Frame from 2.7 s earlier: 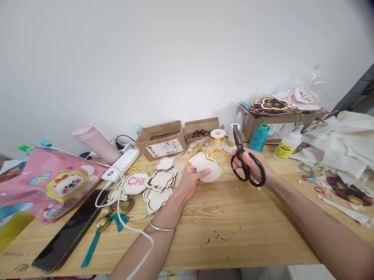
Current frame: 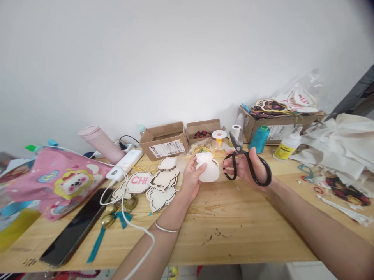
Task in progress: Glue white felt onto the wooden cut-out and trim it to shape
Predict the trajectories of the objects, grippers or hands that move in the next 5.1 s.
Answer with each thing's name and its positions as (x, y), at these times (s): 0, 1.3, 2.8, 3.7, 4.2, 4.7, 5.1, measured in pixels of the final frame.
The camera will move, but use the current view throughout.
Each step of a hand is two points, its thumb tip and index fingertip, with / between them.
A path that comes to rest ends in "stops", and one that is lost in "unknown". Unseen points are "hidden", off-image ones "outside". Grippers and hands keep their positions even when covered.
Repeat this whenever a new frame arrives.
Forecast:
black-handled scissors: (242, 154) (238, 159) (234, 164) (235, 165) (236, 165) (241, 161) (234, 165)
wooden cut-out covered with white felt: (207, 167) (222, 173) (211, 164) (212, 166) (212, 166) (210, 165) (213, 167)
left hand: (208, 163)/(203, 154) (222, 173)/(217, 166) (213, 167)/(209, 157) (213, 167)/(210, 159) (213, 167)/(210, 159) (211, 166)/(208, 158) (214, 167)/(211, 159)
right hand: (251, 145)/(226, 153) (228, 161)/(225, 155) (225, 170)/(228, 160) (227, 169)/(231, 164) (228, 167)/(236, 167) (229, 166)/(229, 159) (225, 171)/(228, 160)

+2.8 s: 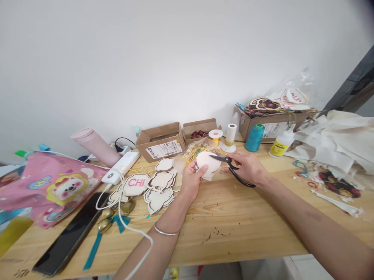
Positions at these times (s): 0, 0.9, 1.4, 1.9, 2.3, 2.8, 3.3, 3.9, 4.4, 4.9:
right hand: (222, 169)/(225, 159) (224, 168)/(228, 162) (225, 166)/(233, 165) (225, 165)/(225, 158) (222, 170)/(225, 159) (223, 170)/(227, 160) (224, 171)/(229, 162) (227, 162)/(230, 162) (223, 170)/(224, 157) (223, 169)/(227, 158)

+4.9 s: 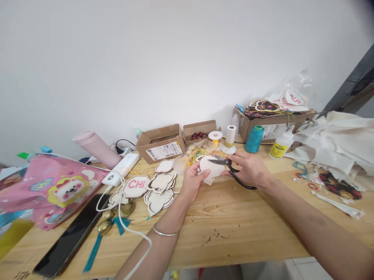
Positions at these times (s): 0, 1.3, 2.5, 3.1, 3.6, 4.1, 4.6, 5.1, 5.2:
left hand: (212, 170)/(210, 161) (212, 172)/(210, 163) (214, 172)/(212, 164) (215, 174)/(213, 166) (214, 176)/(213, 168) (214, 175)/(212, 166) (214, 176)/(213, 166) stops
right hand: (223, 170)/(227, 160) (223, 172)/(230, 166) (221, 173)/(225, 162) (224, 174)/(231, 169) (227, 170)/(234, 168) (225, 170)/(227, 165) (223, 175)/(227, 166) (224, 174)/(229, 169) (224, 174)/(231, 171)

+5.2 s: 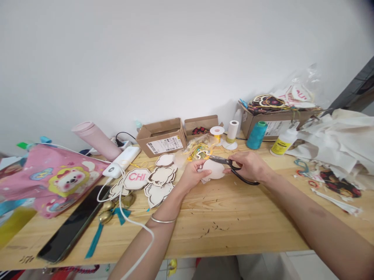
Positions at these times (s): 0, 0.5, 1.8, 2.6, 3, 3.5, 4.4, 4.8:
black-handled scissors: (231, 164) (238, 156) (247, 151) (237, 154) (234, 156) (241, 151) (227, 164) (228, 164)
wooden cut-out covered with white felt: (213, 170) (213, 169) (216, 170) (216, 169) (220, 178) (206, 164) (204, 159) (204, 160)
left hand: (215, 172)/(215, 164) (215, 172)/(215, 163) (218, 168)/(208, 151) (207, 156)/(224, 163) (220, 173)/(220, 168) (206, 161)/(206, 154) (204, 158)/(199, 147) (204, 158)/(199, 148)
right hand: (225, 169)/(231, 166) (227, 158)/(231, 159) (235, 146)/(236, 144) (225, 162)/(225, 152) (226, 159)/(224, 150) (242, 145)/(226, 148) (220, 168)/(224, 160) (221, 167)/(226, 162)

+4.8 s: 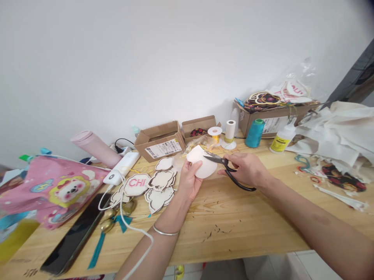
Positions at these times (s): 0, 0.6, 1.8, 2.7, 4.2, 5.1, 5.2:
black-handled scissors: (227, 165) (236, 155) (224, 165) (237, 153) (231, 157) (231, 158) (230, 160)
wooden cut-out covered with white felt: (202, 162) (201, 162) (198, 160) (203, 162) (206, 165) (219, 172) (219, 173)
left hand: (202, 160)/(197, 150) (201, 160)/(196, 150) (197, 158)/(191, 147) (202, 159)/(199, 151) (206, 166)/(214, 161) (212, 163)/(218, 165) (213, 164)/(217, 170)
right hand: (220, 168)/(225, 163) (224, 155)/(228, 161) (214, 168)/(224, 168) (225, 157)/(227, 150) (220, 163)/(220, 155) (219, 167)/(221, 155) (219, 167)/(221, 157)

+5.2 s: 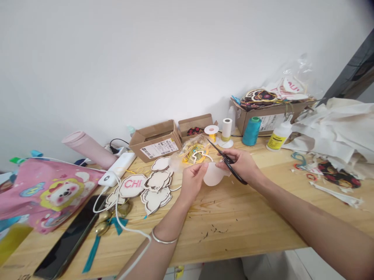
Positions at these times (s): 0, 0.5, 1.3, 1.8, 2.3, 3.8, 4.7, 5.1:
black-handled scissors: (227, 159) (229, 157) (225, 168) (225, 167) (226, 168) (235, 152) (241, 150) (229, 151)
wooden cut-out covered with white felt: (216, 173) (215, 170) (211, 181) (211, 180) (211, 180) (208, 172) (210, 169) (203, 164)
left hand: (209, 163)/(213, 169) (212, 165)/(212, 161) (211, 171)/(214, 171) (212, 171)/(214, 169) (212, 170)/(212, 173) (206, 165)/(205, 168) (208, 166)/(209, 162) (202, 161)/(200, 153)
right hand: (215, 167)/(217, 156) (217, 162)/(218, 153) (221, 177)/(220, 166) (220, 176)/(220, 166) (220, 174)/(224, 167) (222, 158)/(223, 156) (231, 143)/(228, 142) (225, 154)/(218, 151)

